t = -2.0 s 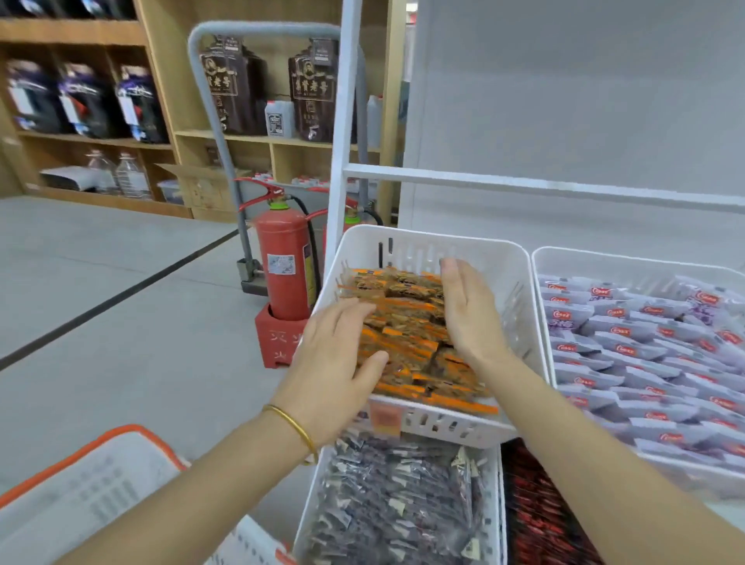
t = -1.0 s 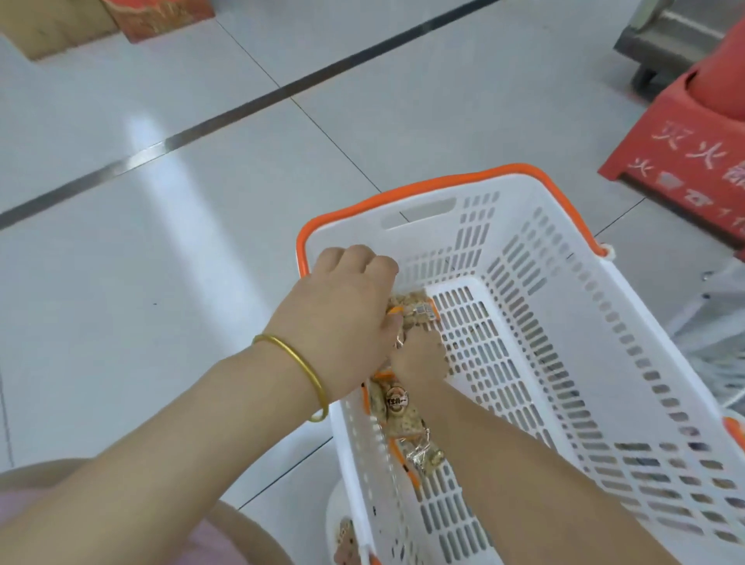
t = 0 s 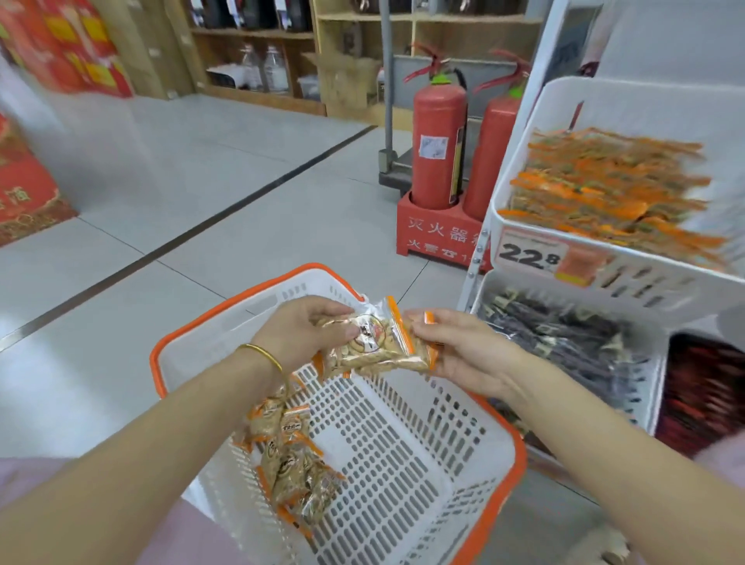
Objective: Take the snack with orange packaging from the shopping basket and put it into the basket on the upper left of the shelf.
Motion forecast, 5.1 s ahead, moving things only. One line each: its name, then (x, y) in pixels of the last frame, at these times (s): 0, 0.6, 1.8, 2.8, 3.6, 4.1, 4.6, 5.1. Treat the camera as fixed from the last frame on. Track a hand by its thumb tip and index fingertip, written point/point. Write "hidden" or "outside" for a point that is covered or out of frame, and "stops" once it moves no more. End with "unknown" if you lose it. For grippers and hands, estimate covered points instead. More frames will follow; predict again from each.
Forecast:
orange-edged snack packets: (375, 341) (407, 315) (570, 246) (602, 82) (604, 122) (599, 129) stops
orange-edged snack packets: hidden hidden hidden hidden hidden hidden (251, 386) (233, 378)
left hand: (360, 328)/(356, 316) (367, 290)/(370, 294) (553, 263)/(571, 220) (576, 161)/(593, 134) (577, 130)/(588, 89) (575, 125)/(587, 87) (244, 320)/(244, 301) (198, 372)/(210, 351)
right hand: (406, 329)/(392, 321) (445, 306)/(440, 296) (567, 247)/(594, 170) (628, 70)/(624, 55) (648, 117)/(639, 111) (664, 102)/(671, 94) (309, 344)/(317, 338) (256, 389)/(278, 368)

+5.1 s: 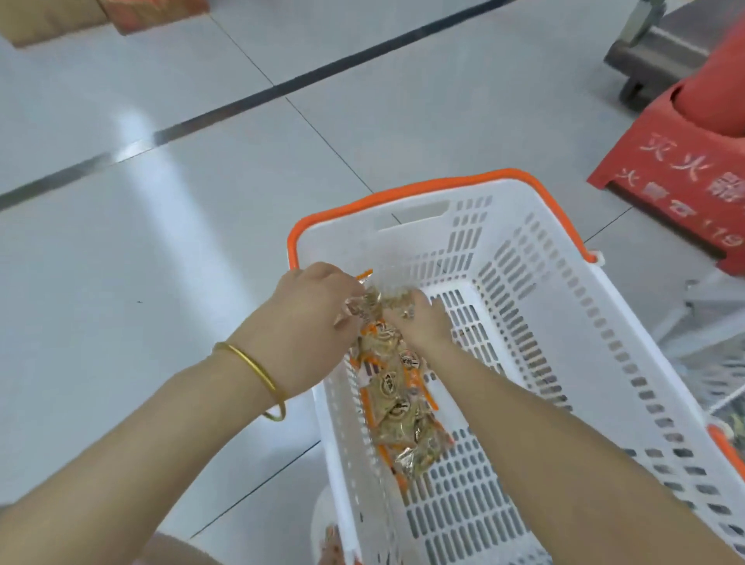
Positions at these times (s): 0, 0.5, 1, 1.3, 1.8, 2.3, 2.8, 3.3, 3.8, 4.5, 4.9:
orange-edged snack packets: (378, 305) (366, 305) (619, 357) outside hidden hidden hidden hidden hidden hidden hidden
left hand: (357, 302)/(372, 271) (364, 290)/(373, 267) (602, 271)/(600, 325) outside outside outside unknown
right hand: (382, 309)/(407, 289) (369, 309)/(377, 309) (550, 342)/(565, 327) outside outside unknown

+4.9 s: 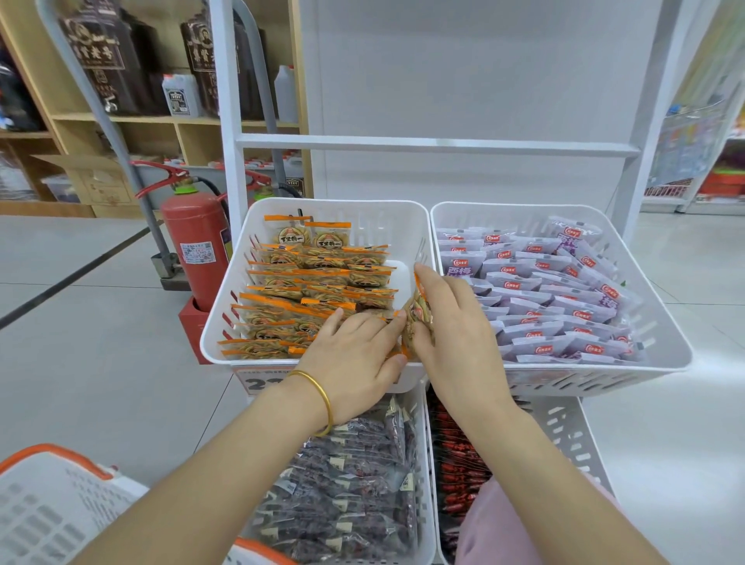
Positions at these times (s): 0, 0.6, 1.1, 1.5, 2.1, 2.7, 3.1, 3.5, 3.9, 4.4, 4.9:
orange-edged snack packets: (417, 317) (411, 319) (413, 320) (433, 308) (411, 322) (409, 323) (408, 326) (405, 327) (407, 330) (414, 334) (414, 334)
left hand: (405, 348)/(408, 306) (386, 364)/(384, 360) (376, 323)/(387, 323) (396, 341)/(413, 348) (396, 341)/(404, 343) (386, 337)/(394, 319) (383, 331)/(396, 333) (380, 332)/(381, 316) (359, 328)/(374, 317) (335, 327)/(366, 330) (340, 334)/(393, 331)
right hand: (426, 326)/(415, 267) (430, 330)/(421, 272) (431, 327)/(422, 268) (443, 310)/(452, 255) (429, 337)/(419, 275) (431, 321)/(420, 283) (432, 321)/(423, 282) (427, 328)/(422, 285) (404, 336)/(399, 313) (424, 341)/(390, 309) (379, 338)/(392, 346)

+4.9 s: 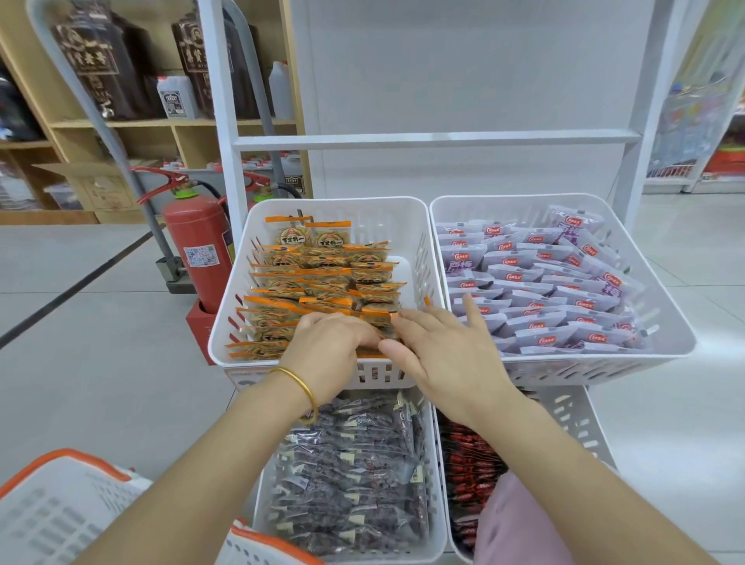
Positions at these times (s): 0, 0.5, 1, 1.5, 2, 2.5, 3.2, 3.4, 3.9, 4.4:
orange-edged snack packets: hidden hidden outside outside outside outside (323, 440) (366, 356) (416, 239) (402, 262)
left hand: (344, 333)/(396, 328) (191, 436)/(254, 420) outside outside outside (136, 564)/outside (354, 451)/(335, 402) (383, 379)/(373, 337) (391, 292)/(392, 270) (376, 276)/(374, 272)
right hand: (382, 337)/(396, 342) (309, 380)/(313, 347) outside outside outside outside (324, 394)/(347, 384) (358, 350)/(371, 275) (425, 233)/(441, 230) (421, 266)/(427, 258)

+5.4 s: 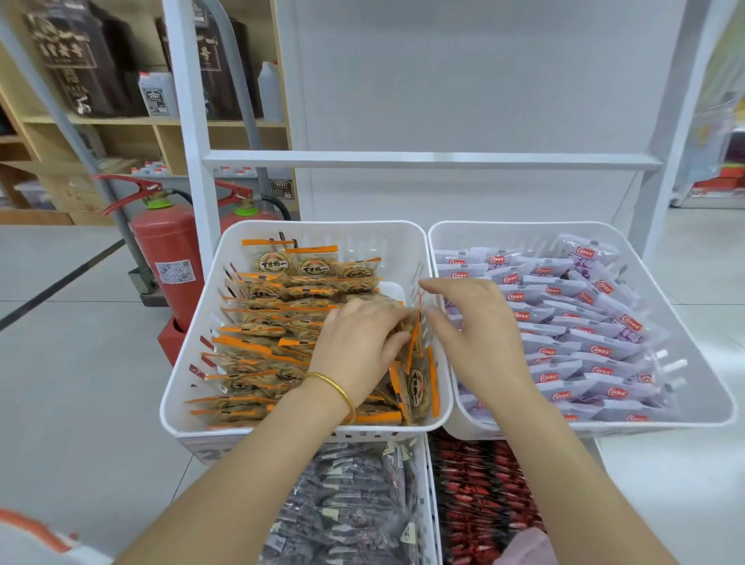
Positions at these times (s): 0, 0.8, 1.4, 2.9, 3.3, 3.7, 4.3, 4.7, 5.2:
orange-edged snack packets: (416, 332) (401, 329) (398, 325) hidden hidden hidden hidden (405, 333) (405, 333)
orange-edged snack packets: hidden hidden hidden outside outside outside outside outside (307, 444)
left hand: (406, 324)/(414, 302) (369, 337)/(373, 308) (372, 340)/(382, 324) outside outside outside outside outside (318, 496)/(302, 399)
right hand: (427, 306)/(421, 278) (420, 318)/(415, 296) (408, 344)/(412, 331) outside outside outside outside outside (306, 452)/(297, 373)

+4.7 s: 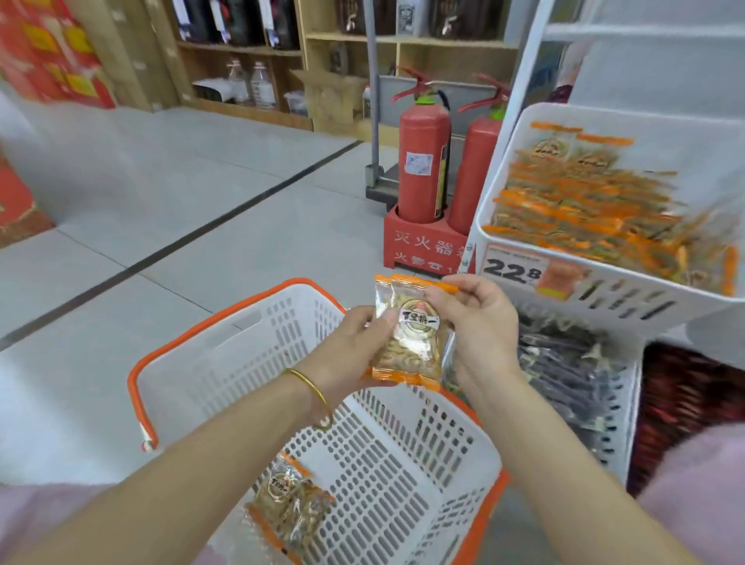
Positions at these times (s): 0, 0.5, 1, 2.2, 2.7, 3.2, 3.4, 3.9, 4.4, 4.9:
orange-edged snack packets: (412, 331) (648, 243) outside (691, 203) stops
orange-edged snack packets: (291, 507) (291, 507) (291, 507) (291, 507) (291, 507) (279, 506) (282, 507) (322, 423) (374, 379) (391, 335)
left hand: (404, 319)/(400, 319) (663, 273)/(632, 221) (684, 203)/(690, 171) (686, 179)/(674, 155) (307, 352)/(310, 337) (229, 393)/(242, 376) (231, 394)/(244, 377) (316, 381)/(311, 361) (358, 356)/(364, 364) (387, 327)/(393, 322)
right hand: (426, 287)/(440, 278) (646, 249)/(646, 195) outside outside (360, 339)/(338, 318) (282, 472)/(303, 471) (287, 476)/(305, 477) (319, 385)/(325, 393) (400, 317)/(419, 332) (435, 314)/(437, 297)

